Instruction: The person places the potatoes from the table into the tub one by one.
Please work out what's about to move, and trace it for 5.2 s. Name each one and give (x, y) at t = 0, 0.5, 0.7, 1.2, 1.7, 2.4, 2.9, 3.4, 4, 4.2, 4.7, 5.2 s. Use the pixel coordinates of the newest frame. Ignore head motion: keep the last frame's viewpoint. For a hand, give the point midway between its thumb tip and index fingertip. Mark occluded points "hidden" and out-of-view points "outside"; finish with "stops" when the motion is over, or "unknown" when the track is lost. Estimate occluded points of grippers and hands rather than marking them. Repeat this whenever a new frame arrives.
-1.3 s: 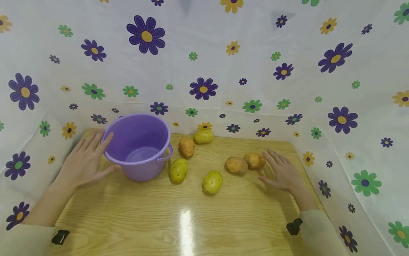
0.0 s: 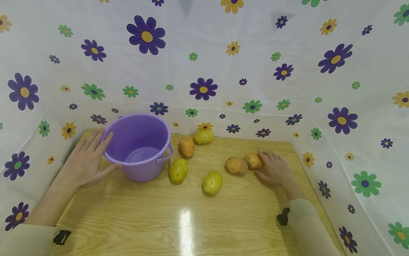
brown potato: (254, 161) (253, 161) (253, 161) (252, 161) (255, 155) (250, 151) (242, 148) (234, 148) (221, 148) (216, 147) (207, 149) (199, 148)
right hand: (255, 160) (252, 160) (251, 160) (252, 159) (256, 154) (251, 150) (244, 149) (235, 148) (223, 147) (218, 147) (209, 149) (202, 148)

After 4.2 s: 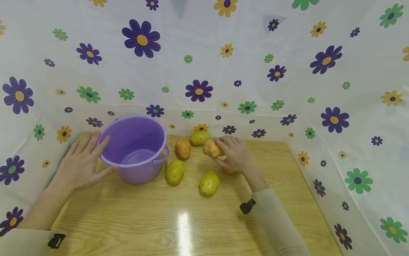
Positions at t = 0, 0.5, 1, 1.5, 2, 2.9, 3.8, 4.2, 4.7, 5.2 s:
brown potato: (212, 148) (203, 150) (195, 148) (185, 147) (177, 146) (155, 141) (142, 139) (139, 141) (139, 141) (144, 159)
right hand: (214, 148) (206, 150) (198, 149) (190, 146) (180, 146) (159, 141) (148, 139) (143, 141) stops

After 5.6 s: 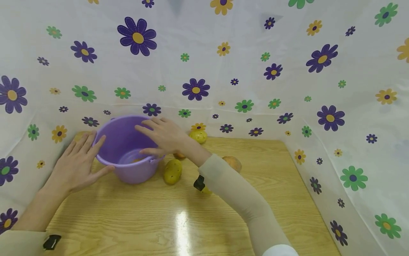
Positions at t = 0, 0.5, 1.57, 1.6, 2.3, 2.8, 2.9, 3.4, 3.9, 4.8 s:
right hand: (142, 139) (146, 142) (165, 145) (166, 145) (181, 146) (196, 147) (199, 148) (209, 152) (216, 155) (222, 159)

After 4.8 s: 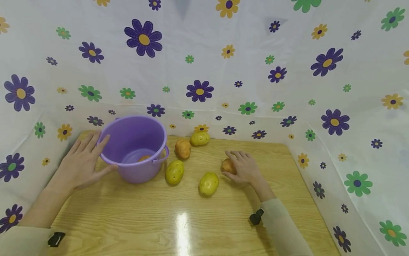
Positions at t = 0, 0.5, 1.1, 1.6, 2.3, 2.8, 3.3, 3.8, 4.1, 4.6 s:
brown potato: (229, 166) (229, 168) (229, 167) (229, 167) (228, 166) (227, 164) (226, 161) (224, 157) (224, 157) (221, 155)
right hand: (225, 161) (226, 163) (227, 164) (226, 164) (225, 162) (224, 160) (224, 158) (223, 156) (221, 155) (217, 151)

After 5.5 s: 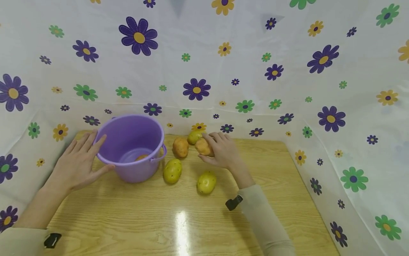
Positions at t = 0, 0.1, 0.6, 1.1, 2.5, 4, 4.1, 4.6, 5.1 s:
brown potato: (204, 147) (202, 147) (193, 144) (182, 140) (155, 134) (136, 140) stops
right hand: (202, 144) (201, 144) (191, 143) (180, 139) (155, 134) (137, 140) stops

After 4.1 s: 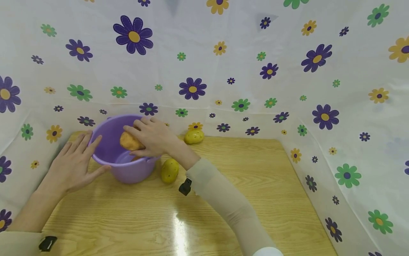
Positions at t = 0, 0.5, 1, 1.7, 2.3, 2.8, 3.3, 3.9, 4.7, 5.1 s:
brown potato: (131, 141) (131, 141) (131, 143) (138, 147) stops
right hand: (132, 141) (132, 142) (132, 142) (133, 142) (147, 143) (156, 143) (166, 146) (180, 159) (190, 174) (193, 176)

